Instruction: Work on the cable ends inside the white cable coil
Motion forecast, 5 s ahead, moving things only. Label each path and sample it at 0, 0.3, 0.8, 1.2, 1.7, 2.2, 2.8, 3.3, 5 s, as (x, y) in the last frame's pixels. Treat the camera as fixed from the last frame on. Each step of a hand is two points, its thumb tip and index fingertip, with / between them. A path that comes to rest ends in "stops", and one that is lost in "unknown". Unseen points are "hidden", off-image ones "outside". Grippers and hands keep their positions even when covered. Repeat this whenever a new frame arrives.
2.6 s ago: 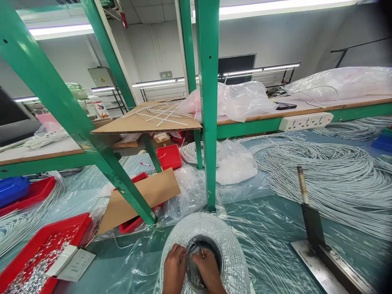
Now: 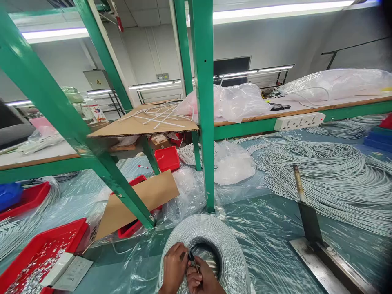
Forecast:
small black snips: (194, 261) (194, 261) (192, 259) (199, 258) (195, 260) (194, 255) (195, 256) (197, 256) (196, 249)
left hand: (184, 250)/(187, 254) (184, 250)/(187, 253) (186, 249)/(187, 255) (184, 249)/(189, 245) (186, 245)/(190, 249) (187, 246)/(189, 252) (181, 245)/(190, 237) (185, 242)/(191, 243) (191, 243)/(192, 241)
right hand: (193, 254)/(190, 262) (193, 254)/(190, 262) (194, 251)/(192, 258) (201, 250)/(196, 255) (193, 251)/(191, 258) (195, 248)/(191, 254) (199, 251)/(194, 259) (200, 249)/(194, 258) (198, 246)/(194, 253)

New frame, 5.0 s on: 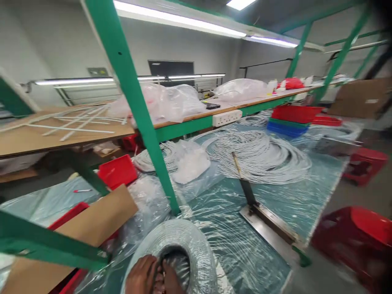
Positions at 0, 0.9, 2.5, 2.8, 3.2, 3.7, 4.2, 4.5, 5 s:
small black snips: (161, 267) (163, 271) hidden hidden (186, 269) (177, 254) (176, 252) (175, 251) (173, 252)
left hand: (153, 264)/(154, 261) (151, 262)/(156, 262) (170, 269)/(162, 259) (169, 263)/(165, 256) (170, 259)/(168, 256) (172, 266)/(170, 259) (173, 265)/(172, 258) stops

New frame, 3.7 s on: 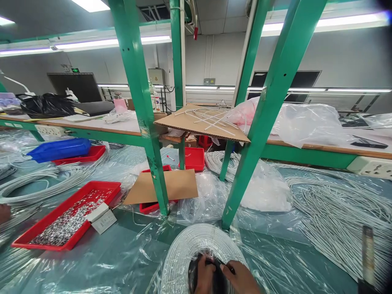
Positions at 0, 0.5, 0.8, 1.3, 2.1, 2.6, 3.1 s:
small black snips: (221, 264) (220, 261) (219, 259) (218, 258) (215, 255) (214, 254) (212, 254)
right hand: (222, 263)/(227, 275) (219, 259)/(224, 268) (218, 257)/(222, 264) (215, 255)/(218, 268) (212, 253)/(216, 266) (211, 253)/(214, 266) (209, 254)/(212, 265)

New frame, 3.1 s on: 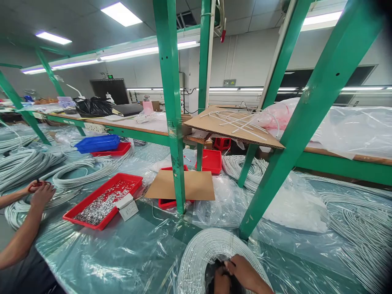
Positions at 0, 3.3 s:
right hand: (227, 261)/(230, 273) (240, 270)/(245, 282)

